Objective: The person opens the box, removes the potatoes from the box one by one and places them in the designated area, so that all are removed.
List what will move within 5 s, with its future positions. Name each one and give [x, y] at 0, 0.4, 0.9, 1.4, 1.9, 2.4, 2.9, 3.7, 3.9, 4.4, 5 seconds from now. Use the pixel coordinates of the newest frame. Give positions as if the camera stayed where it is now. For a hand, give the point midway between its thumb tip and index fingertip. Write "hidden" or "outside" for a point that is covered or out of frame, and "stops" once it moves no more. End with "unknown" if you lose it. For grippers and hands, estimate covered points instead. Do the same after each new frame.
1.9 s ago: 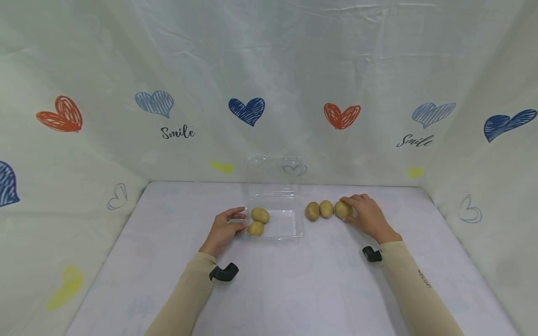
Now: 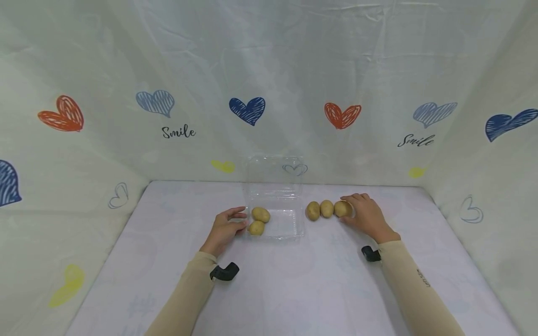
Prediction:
oval yellow potato: [261, 215] [261, 215] [261, 215] [261, 215] [261, 215] [261, 215] [261, 215] [260, 218] [261, 219] [270, 222] [281, 215]
right hand: [341, 210] [332, 207] [308, 211] [290, 213] [272, 217] [264, 219] [261, 220] [259, 221] [259, 220] [265, 220] [279, 215]

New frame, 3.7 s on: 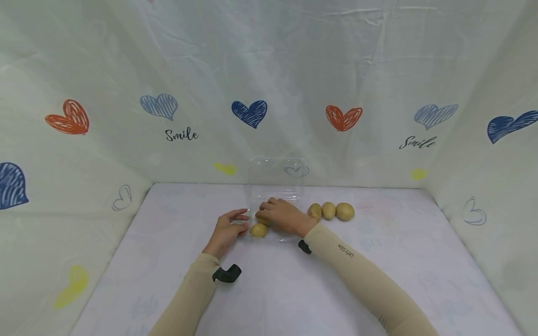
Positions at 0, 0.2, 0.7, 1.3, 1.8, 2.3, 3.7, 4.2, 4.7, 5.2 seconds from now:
oval yellow potato: [262, 219] [263, 220] [272, 224] [283, 217] [305, 214] [333, 213] [361, 216] stops
right hand: [261, 223] [261, 222] [267, 222] [280, 216] [302, 215] [334, 216] [359, 217] [358, 217] [348, 212] [316, 217]

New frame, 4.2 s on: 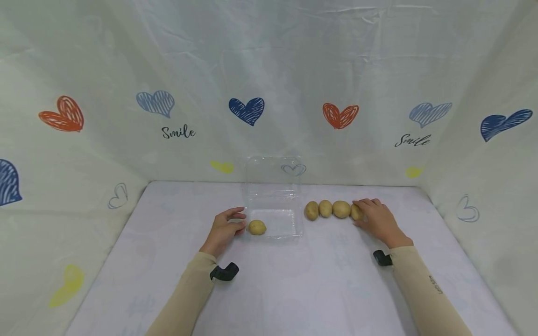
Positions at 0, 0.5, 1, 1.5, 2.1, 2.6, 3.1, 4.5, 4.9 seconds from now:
small yellow potato: [257, 228] [257, 228] [257, 228] [257, 228] [257, 228] [257, 228] [257, 228] [259, 228] [268, 222]
right hand: [354, 215] [345, 210] [313, 215] [289, 217] [271, 221] [262, 223] [257, 227] [255, 231] [266, 225]

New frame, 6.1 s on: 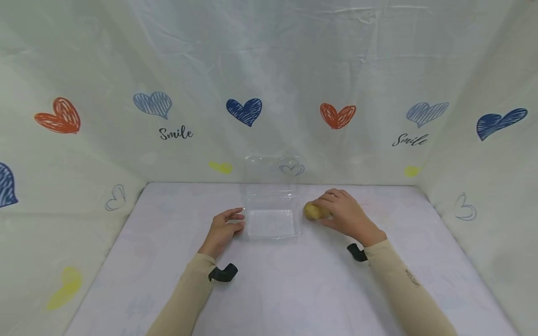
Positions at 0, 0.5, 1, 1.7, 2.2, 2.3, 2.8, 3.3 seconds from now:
small yellow potato: [314, 211] [335, 211] [350, 213] [365, 208] [368, 208] [369, 207] [370, 212] [370, 213]
right hand: [315, 215] [335, 214] [349, 214] [365, 211] [370, 211] [371, 210] [371, 214] [370, 215]

